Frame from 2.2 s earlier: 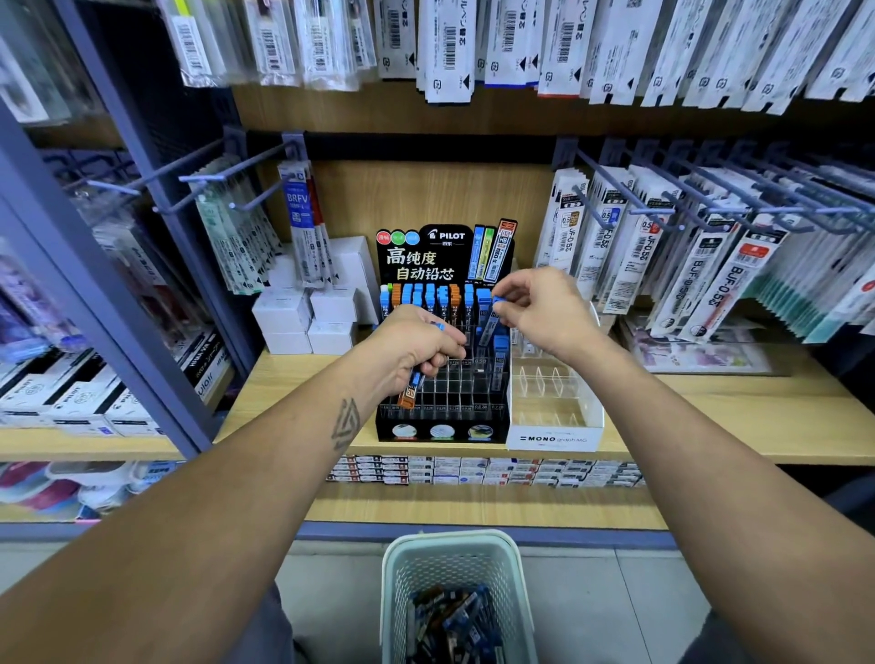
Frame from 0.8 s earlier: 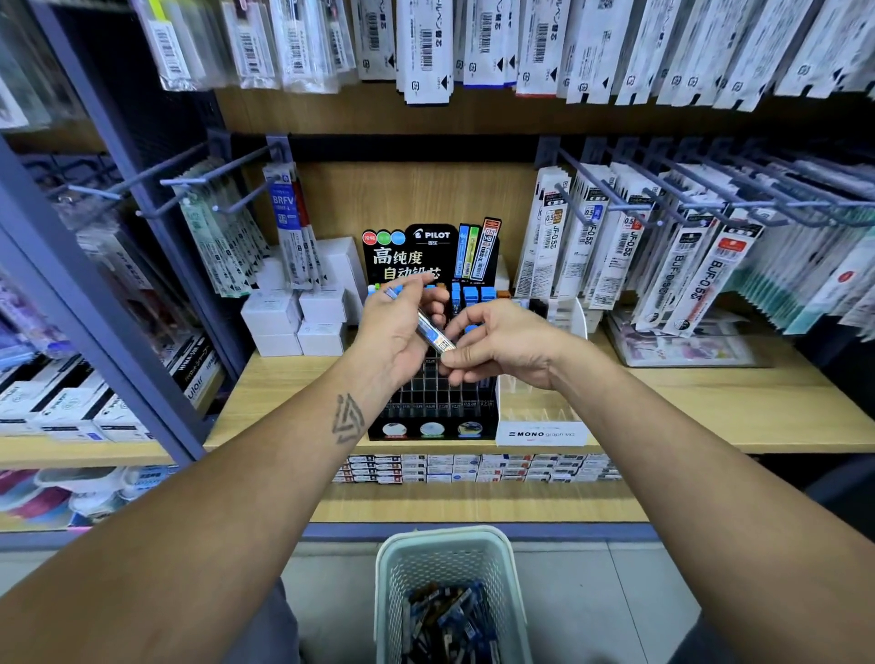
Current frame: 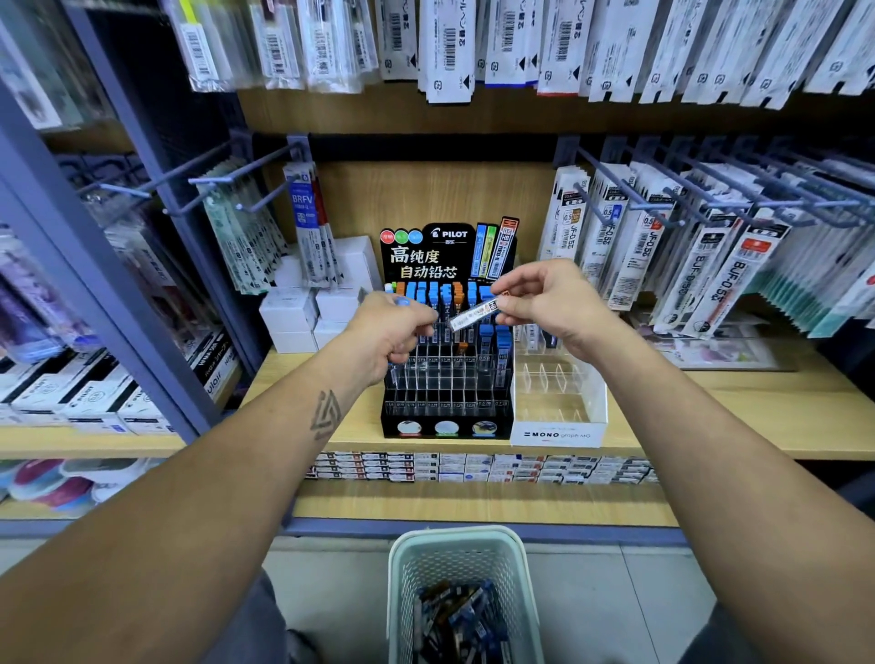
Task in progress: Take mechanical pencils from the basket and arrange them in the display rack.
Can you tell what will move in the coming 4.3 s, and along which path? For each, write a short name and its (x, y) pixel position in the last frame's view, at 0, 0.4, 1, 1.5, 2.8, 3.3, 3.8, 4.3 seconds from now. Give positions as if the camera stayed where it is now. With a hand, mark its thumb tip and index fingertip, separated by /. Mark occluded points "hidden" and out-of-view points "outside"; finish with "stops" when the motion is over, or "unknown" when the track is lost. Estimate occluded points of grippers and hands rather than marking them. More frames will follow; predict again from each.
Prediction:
clear white-labelled lead case: (473, 316) (479, 324) (493, 292) (545, 289) hidden (520, 319) (527, 321) (527, 321)
blue-capped pencil lead case: (405, 303) (438, 317) (403, 304) (449, 323) (450, 355) (388, 328) (422, 335) (461, 343)
left hand: (436, 317)/(429, 325) (464, 334)/(467, 340) (422, 329)/(422, 326) (469, 354)/(473, 333) (466, 360)/(483, 354) (394, 322)/(401, 314) (454, 338)/(453, 340) (481, 321)/(498, 327)
right hand: (502, 309)/(496, 295) (498, 308)/(495, 294) (517, 272)/(517, 262) (558, 265)/(555, 258) (501, 301)/(494, 300) (530, 292)/(519, 283) (532, 304)/(523, 275) (488, 302)/(483, 298)

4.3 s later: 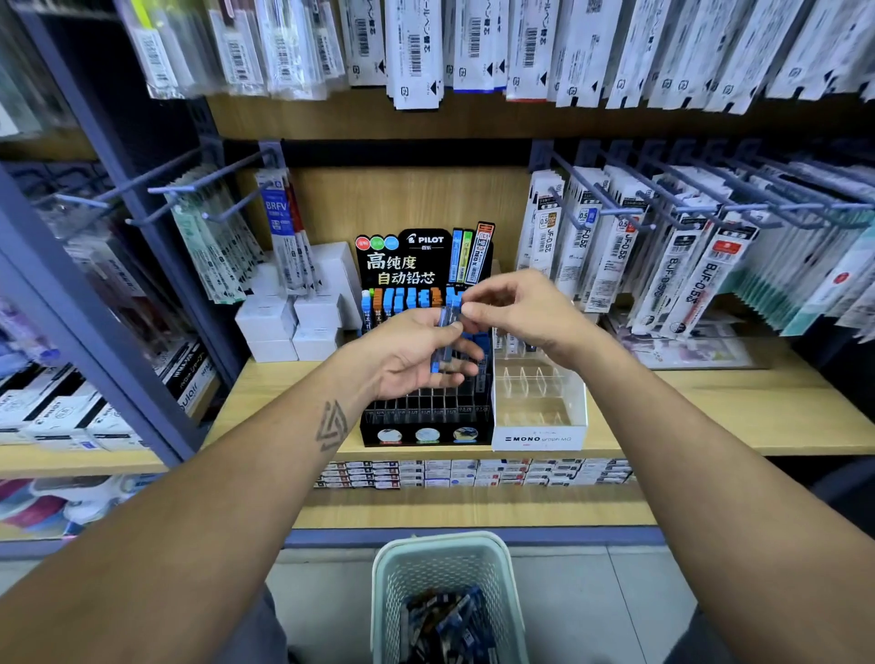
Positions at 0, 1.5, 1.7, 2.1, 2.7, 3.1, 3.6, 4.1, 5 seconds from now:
orange-capped HB lead case: (450, 322) (486, 370) (488, 380) (490, 389) (483, 403) stops
blue-capped pencil lead case: hidden hidden hidden hidden hidden (475, 335) (520, 309) (475, 296) (433, 317)
blue-capped pencil lead case: (439, 349) (414, 350) (411, 352) (412, 350) (420, 353) (458, 348) (473, 339) (421, 326) (391, 315)
left hand: (458, 327)/(475, 333) (426, 344)/(439, 348) (421, 347)/(435, 350) (425, 347)/(439, 351) (434, 349)/(445, 355) (480, 352)/(494, 359) (492, 349)/(507, 344) (447, 317)/(450, 318) (422, 330)/(433, 337)
right hand: (465, 308)/(460, 303) (490, 367)/(482, 338) (484, 378)/(479, 349) (484, 388)/(480, 359) (485, 394)/(478, 375) (479, 324)/(477, 319) (526, 290)/(519, 285) (484, 312)/(466, 290) (436, 299)/(437, 291)

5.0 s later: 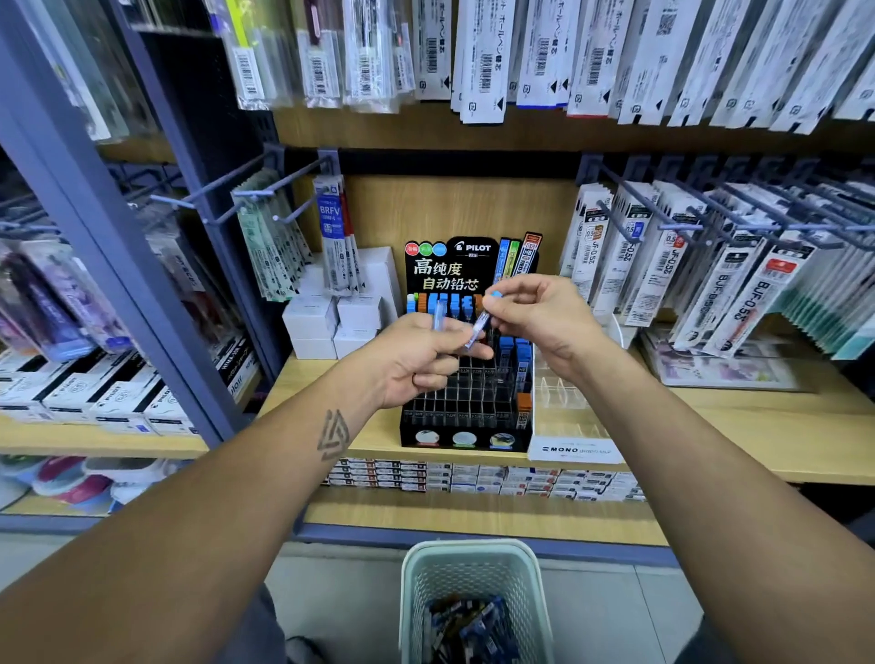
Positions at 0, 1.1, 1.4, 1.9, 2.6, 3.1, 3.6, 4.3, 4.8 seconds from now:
blue-capped pencil lead case: (480, 323) (471, 347) (469, 335) (455, 331) (470, 308) (437, 341) (430, 344) (430, 350) (417, 353)
blue-capped pencil lead case: (439, 319) (457, 334) (435, 336) hidden hidden (416, 346) (417, 345) (415, 346) (408, 360)
left hand: (469, 336)/(479, 342) (457, 326)/(448, 311) (450, 314)/(450, 312) (453, 323)/(465, 310) (420, 312)/(432, 302) (406, 361)/(408, 346) (405, 359)/(409, 346) (392, 356)/(405, 346) (427, 405)/(438, 415)
right hand: (484, 306)/(484, 298) (462, 322)/(458, 327) (465, 304)/(461, 300) (464, 306)/(464, 295) (483, 289)/(480, 274) (434, 321)/(434, 308) (424, 327)/(420, 313) (423, 337)/(417, 322) (458, 422)/(451, 425)

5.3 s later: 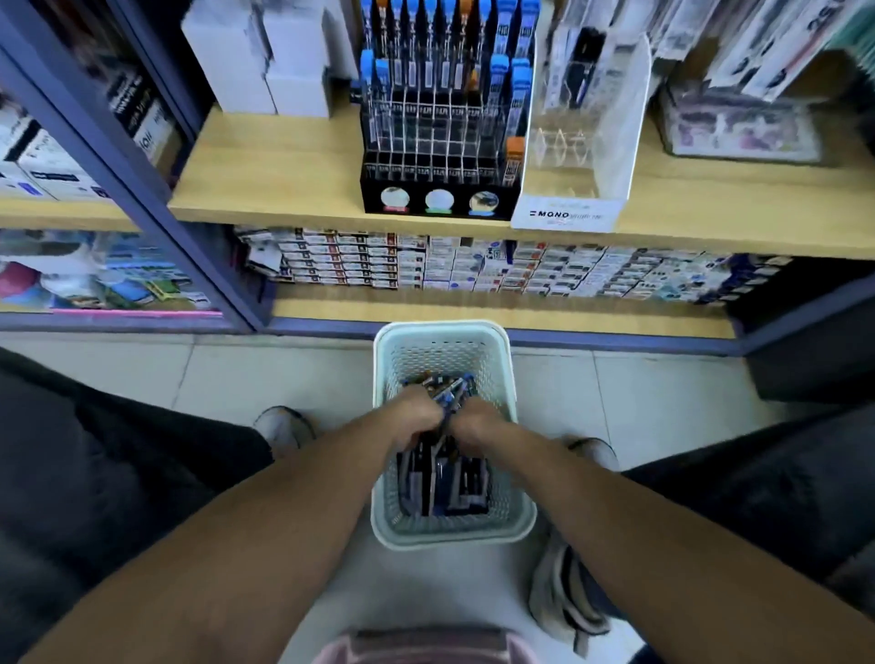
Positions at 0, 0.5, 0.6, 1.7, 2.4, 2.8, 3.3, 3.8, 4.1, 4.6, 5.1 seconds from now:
slim orange-capped lead case: hidden hidden hidden hidden hidden hidden hidden (432, 389) (437, 384) (450, 353) (498, 209)
bunch of pencil lead cases: hidden hidden hidden hidden hidden hidden (422, 398) (421, 399) (425, 394) (428, 373) (438, 270)
left hand: (446, 423)/(440, 426) (430, 468)/(430, 463) (435, 467)/(433, 463) (446, 442)/(428, 422) (443, 434)/(434, 420) (425, 410)/(428, 421) (454, 405)/(439, 416) (436, 396)/(416, 389) (444, 394)/(445, 391) (457, 366)/(458, 375) (485, 250)/(482, 255)
right hand: (448, 430)/(450, 435) (462, 453)/(458, 459) (463, 452)/(459, 456) (455, 443)/(448, 429) (456, 439)/(447, 424) (448, 433)/(442, 423) (435, 434)/(426, 425) (454, 440)/(440, 432) (451, 424)/(444, 414) (458, 343)/(442, 341) (487, 219)/(474, 221)

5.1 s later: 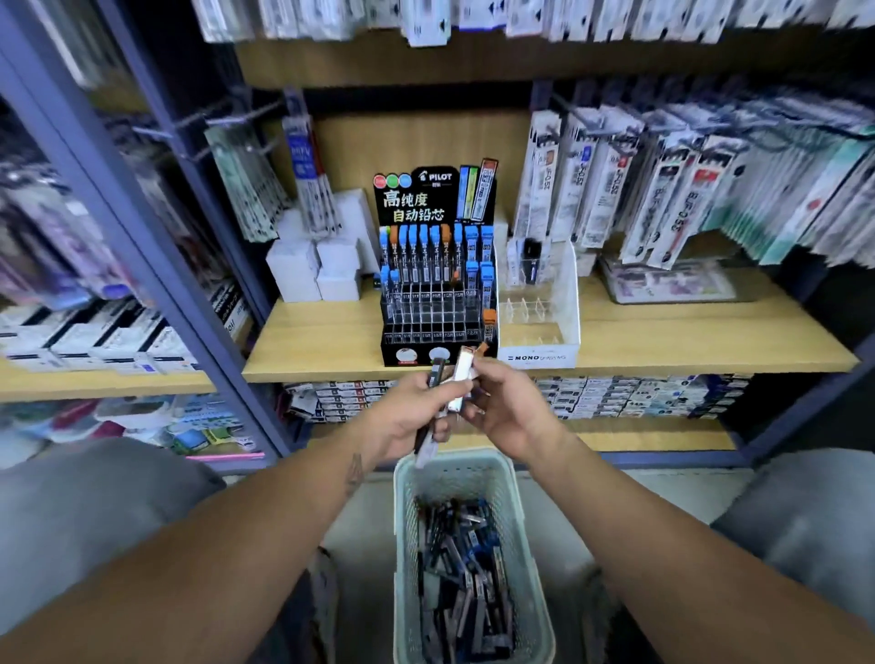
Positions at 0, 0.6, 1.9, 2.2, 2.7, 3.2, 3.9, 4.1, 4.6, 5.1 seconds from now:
slim orange-capped lead case: (477, 359) (469, 210) (468, 271) (451, 261) (449, 271) (445, 277) hidden hidden hidden hidden
white lead case: hidden (460, 226) (411, 223) (414, 223) (420, 228) (419, 241) (439, 243) (444, 233) (464, 236) (551, 210)
bunch of pencil lead cases: (437, 405) (423, 264) (383, 251) (385, 250) (390, 255) (388, 270) (405, 273) (400, 272) (407, 266) (457, 250)
left hand: (471, 388)/(470, 391) (456, 241)/(468, 248) (408, 230)/(412, 244) (410, 230)/(415, 244) (415, 235)/(421, 249) (416, 249)/(422, 260) (433, 249)/(444, 262) (426, 249)/(438, 262) (435, 241)/(444, 250) (487, 222)/(495, 233)
right hand: (470, 365)/(460, 368) (460, 191)/(454, 194) (465, 245)/(471, 249) (456, 242)/(455, 245) (450, 258)/(452, 248) (445, 266)/(446, 264) (448, 246)/(443, 235) (466, 231)/(457, 222) (479, 243)/(477, 222) (570, 213)/(567, 200)

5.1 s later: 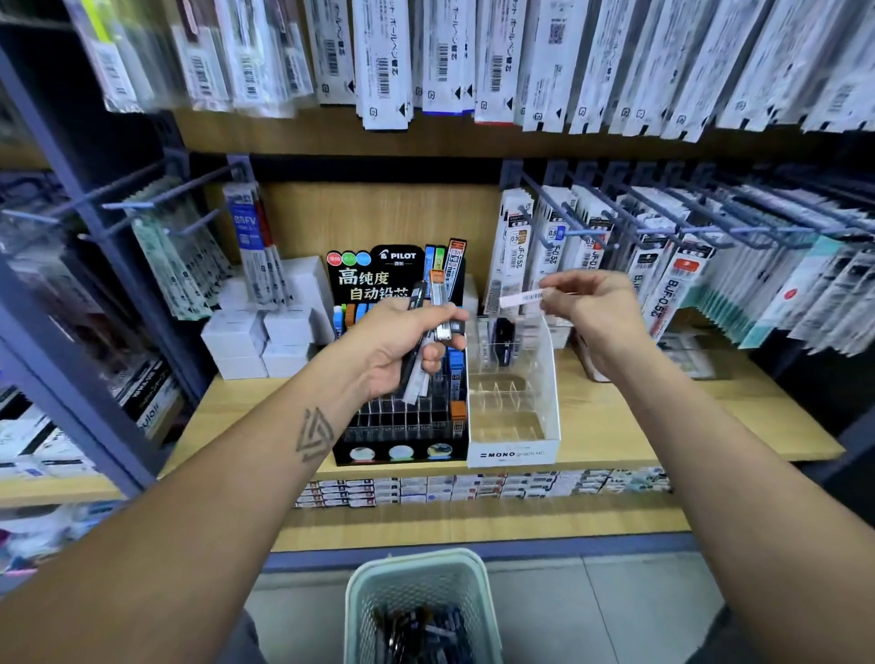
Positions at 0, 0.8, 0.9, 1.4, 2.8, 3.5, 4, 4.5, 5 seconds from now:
white lead case: (525, 297) (536, 322) (532, 331) (526, 331) hidden hidden hidden hidden hidden
black lead case: (443, 331) (449, 336) (455, 337) (458, 347) (419, 331) (517, 328) (511, 327) (510, 339) (509, 341)
bunch of pencil lead cases: (421, 344) (430, 346) (433, 349) (434, 357) (359, 348) (413, 349) stops
left hand: (455, 314)/(465, 324) (459, 319)/(468, 330) (463, 322)/(469, 333) (466, 332)/(476, 343) (391, 324)/(399, 334) (440, 325)/(447, 336) (437, 326)/(445, 338) stops
right hand: (545, 300)/(542, 287) (548, 310)/(535, 304) (545, 318)/(531, 313) (520, 308)/(511, 301) (439, 337)/(427, 305) (524, 315)/(525, 302) (519, 313)/(515, 300) (513, 330)/(511, 320) (515, 323)/(509, 314)

